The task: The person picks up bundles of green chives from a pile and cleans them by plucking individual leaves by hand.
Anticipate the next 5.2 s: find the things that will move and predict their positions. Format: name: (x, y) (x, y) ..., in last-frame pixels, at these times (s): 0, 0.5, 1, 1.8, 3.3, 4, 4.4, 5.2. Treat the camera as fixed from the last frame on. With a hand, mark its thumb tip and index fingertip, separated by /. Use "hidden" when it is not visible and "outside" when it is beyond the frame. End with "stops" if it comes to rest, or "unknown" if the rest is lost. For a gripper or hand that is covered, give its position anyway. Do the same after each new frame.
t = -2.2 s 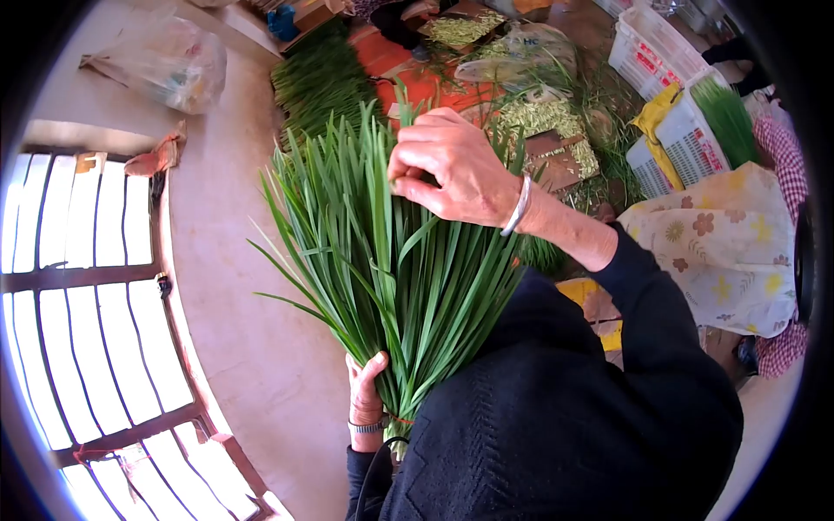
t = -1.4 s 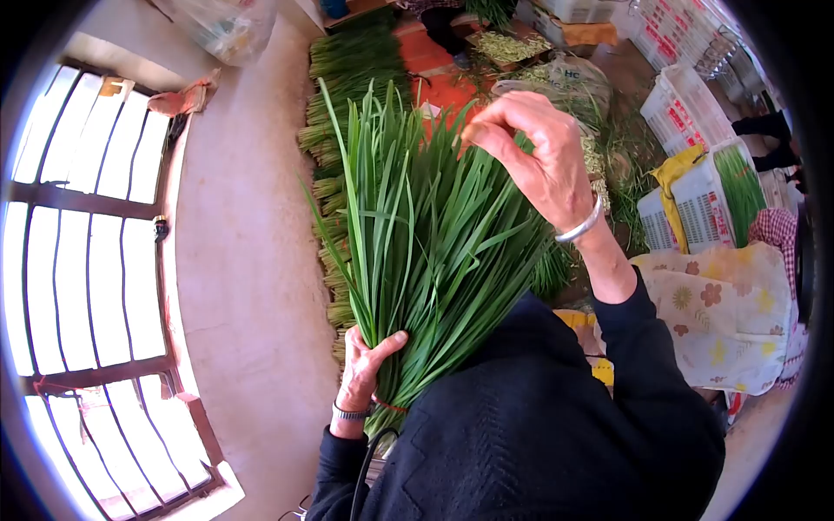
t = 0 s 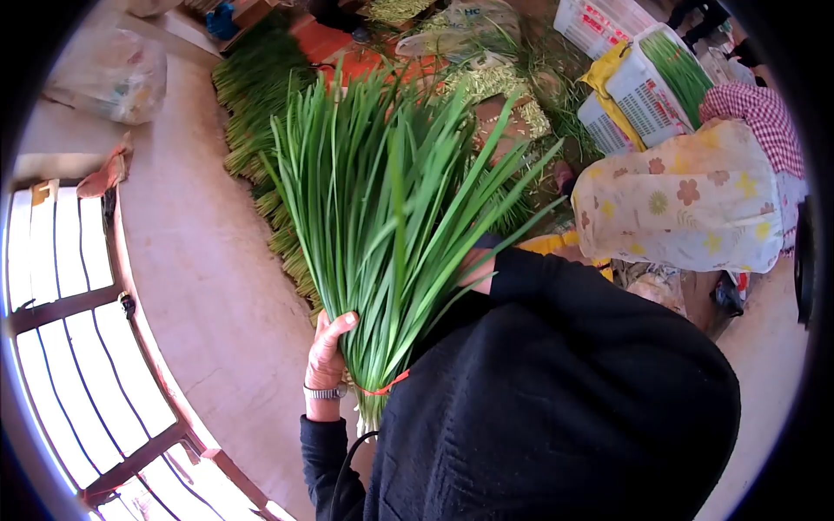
bundle of green chives tied with a red band: (380, 234) (375, 248) (376, 247) (378, 242) (374, 248) (368, 245) (376, 253) (361, 254)
left hand: (351, 317)/(359, 291) (353, 332)/(355, 311) (358, 331)/(359, 310) (360, 324)/(360, 304) (365, 335)/(362, 313) (366, 335)/(364, 312) (350, 324)/(351, 310) (349, 319)/(351, 298)
right hand: (400, 193)/(385, 204) (490, 74)/(479, 74) (461, 169)/(459, 167) (471, 102)/(474, 113) (369, 112)/(367, 105) (356, 136)/(359, 129) (354, 230)/(323, 204) (388, 166)/(372, 158)

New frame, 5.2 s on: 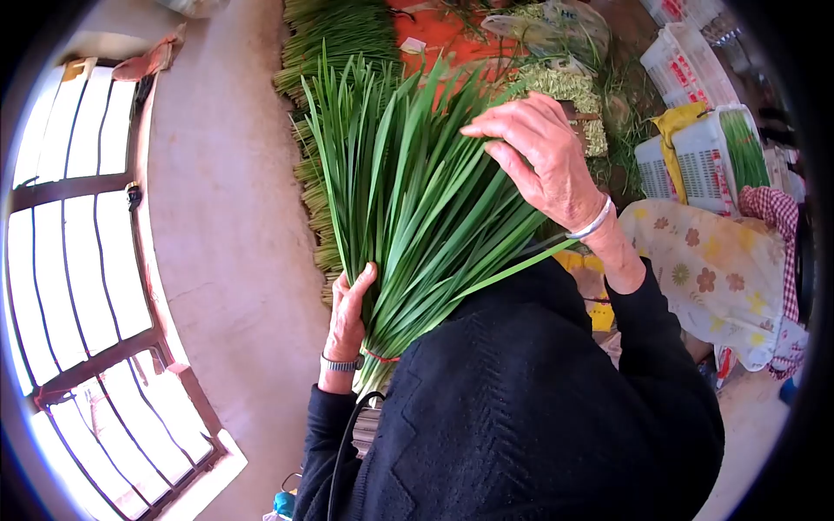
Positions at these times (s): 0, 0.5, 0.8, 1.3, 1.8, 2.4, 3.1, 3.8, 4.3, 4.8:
bundle of green chives tied with a red band: (407, 215) (403, 226) (405, 222) (410, 219) (409, 219) (408, 217) (418, 198) (391, 200) (371, 213) (360, 210)
left hand: (373, 276)/(381, 256) (371, 265)/(383, 260) (367, 261)/(381, 259) (375, 258)/(389, 258) (372, 262)/(385, 259) (374, 270)/(381, 263) (381, 249)/(386, 240) (381, 266)/(367, 226) (333, 248)/(345, 238) (340, 261)/(349, 248)
right hand: (488, 146)/(476, 131) (416, 186)/(413, 182) (413, 154)/(407, 146) (403, 148)/(400, 132) (404, 158)/(408, 148) (404, 137)/(410, 139) (571, 100)/(557, 83) (410, 202)/(401, 191) (437, 204)/(429, 195) (479, 237)/(487, 213)

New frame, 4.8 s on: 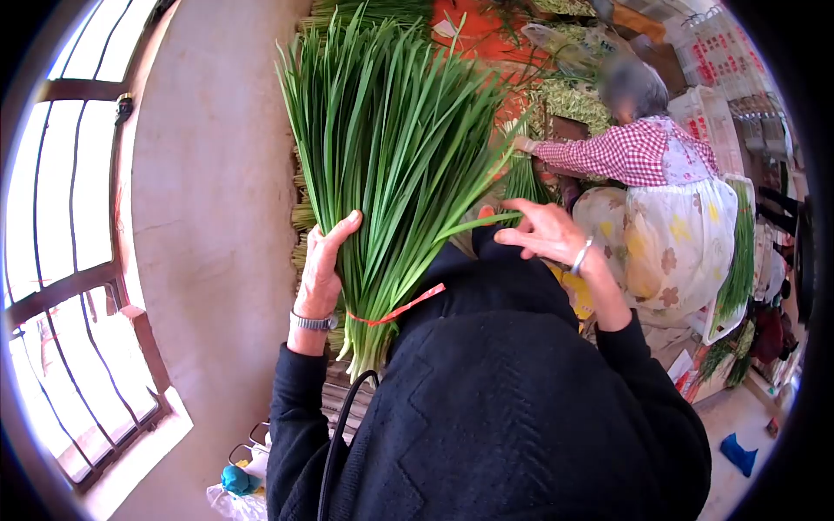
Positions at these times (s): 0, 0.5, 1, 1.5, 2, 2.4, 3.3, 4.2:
bundle of green chives tied with a red band: (384, 176) (393, 183) (398, 181) (398, 177) (366, 193) (387, 205) (393, 205) (391, 195)
left hand: (351, 224)/(360, 212) (372, 219)/(379, 211) (376, 212)/(380, 200) (374, 211)/(379, 199) (334, 249)/(337, 233) (352, 270)/(355, 248) (366, 272)/(367, 251) (367, 268)/(364, 247)
right hand: (501, 233)/(507, 212) (425, 167)/(430, 160) (427, 187)/(430, 175) (419, 189)/(427, 182) (444, 189)/(454, 183) (503, 105)/(500, 97) (440, 110)/(445, 107) (420, 97)/(416, 85)

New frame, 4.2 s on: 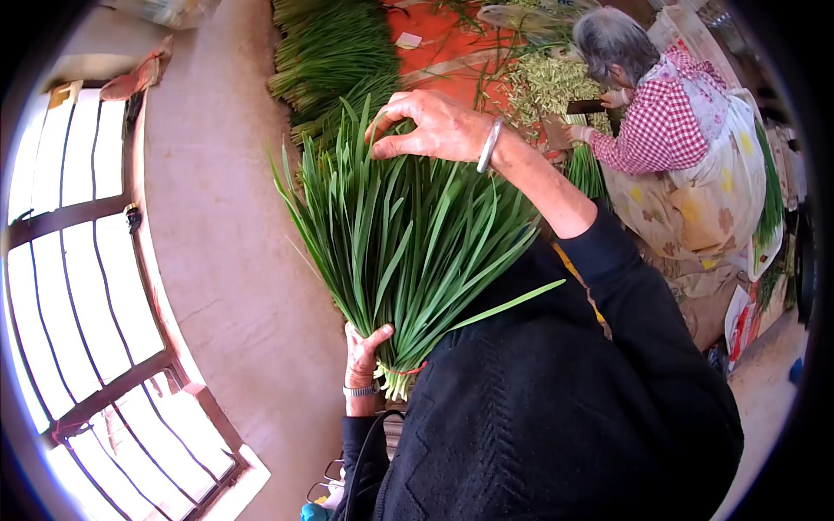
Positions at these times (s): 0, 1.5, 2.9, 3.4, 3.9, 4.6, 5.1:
bundle of green chives tied with a red band: (397, 247) (403, 179) (425, 217) (412, 222) (414, 220) stops
left hand: (390, 328)/(385, 305) (435, 218)/(390, 199) (404, 305)/(405, 283) (403, 299)/(398, 277) (408, 298)/(400, 276) (411, 302)/(401, 282) (416, 307)/(403, 287)
right hand: (375, 161)/(373, 142) (401, 187)/(366, 204) (535, 222)/(533, 228) (453, 139)/(447, 140) (424, 153)/(430, 152) (463, 125)/(458, 116) (430, 141)/(443, 132)

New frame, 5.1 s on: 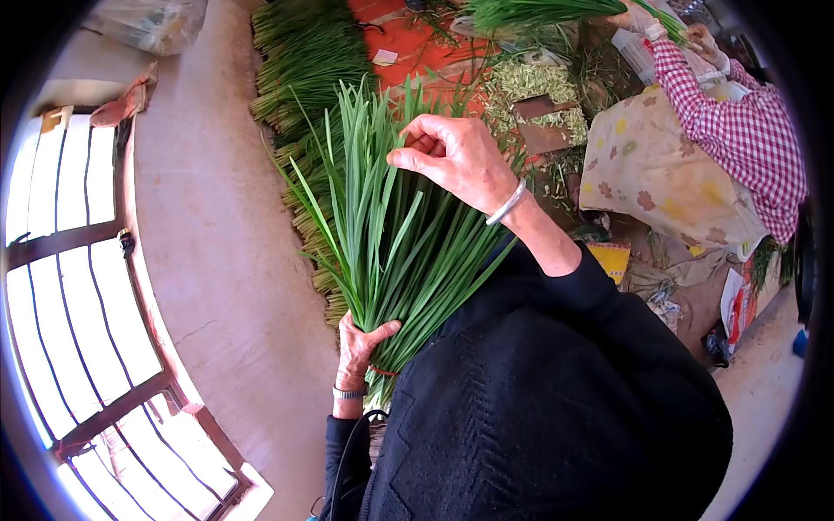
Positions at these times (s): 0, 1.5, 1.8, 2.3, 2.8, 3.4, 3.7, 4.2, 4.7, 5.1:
bundle of green chives tied with a red band: (397, 237) (397, 209) (364, 213) (365, 217) (371, 223) (372, 225) (372, 227) (372, 230) stops
left hand: (398, 323)/(386, 304) (398, 301)/(386, 283) (357, 301)/(356, 276) (361, 300)/(358, 275) (364, 306)/(359, 279) (364, 309)/(356, 280) (364, 311)/(357, 282) (364, 314)/(356, 284) (364, 316)/(355, 286) (361, 314)/(359, 290)
right hand: (394, 160)/(408, 150) outside (429, 170)/(412, 144) (439, 141)/(432, 126) (383, 105)/(376, 101) (386, 133)/(378, 124) (383, 140)/(379, 134) (386, 157)/(379, 149) (390, 164)/(387, 158) (391, 178)/(382, 166)

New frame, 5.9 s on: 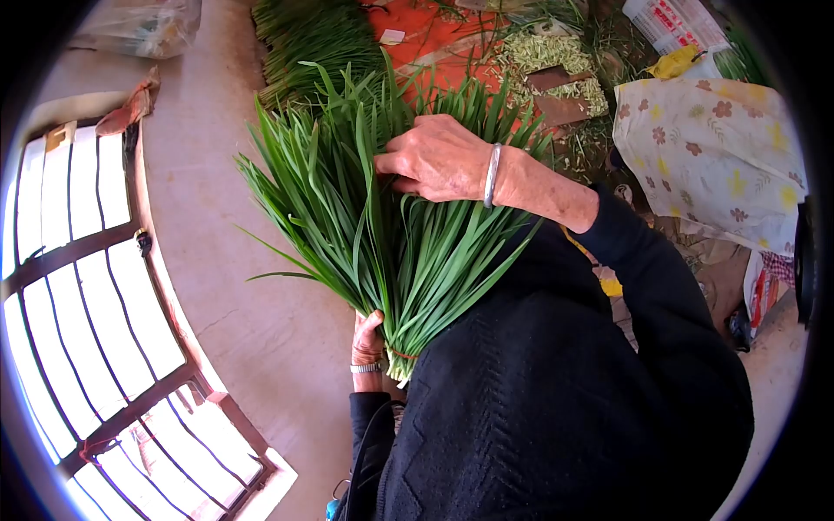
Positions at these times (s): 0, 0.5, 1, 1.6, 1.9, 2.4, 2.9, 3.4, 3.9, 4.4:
bundle of green chives tied with a red band: (388, 232) (389, 230) (388, 230) (394, 227) (396, 228) (399, 228) (394, 230) (393, 230) (384, 220) (407, 207)
left hand: (378, 316)/(373, 283) (379, 314)/(374, 283) (379, 316)/(375, 284) (384, 318)/(374, 282) (385, 316)/(380, 283) (385, 317)/(379, 285) (390, 317)/(386, 290) (387, 315)/(383, 286) (356, 285)/(376, 273) (407, 311)/(372, 245)
right hand: (401, 184)/(389, 168) (403, 187)/(394, 174) (408, 193)/(396, 178) (418, 69)/(417, 66) (359, 122)/(352, 110) (387, 33)/(386, 26) (392, 215)/(372, 192) (440, 205)/(431, 195) (496, 208)/(495, 182) (424, 226)/(417, 212)

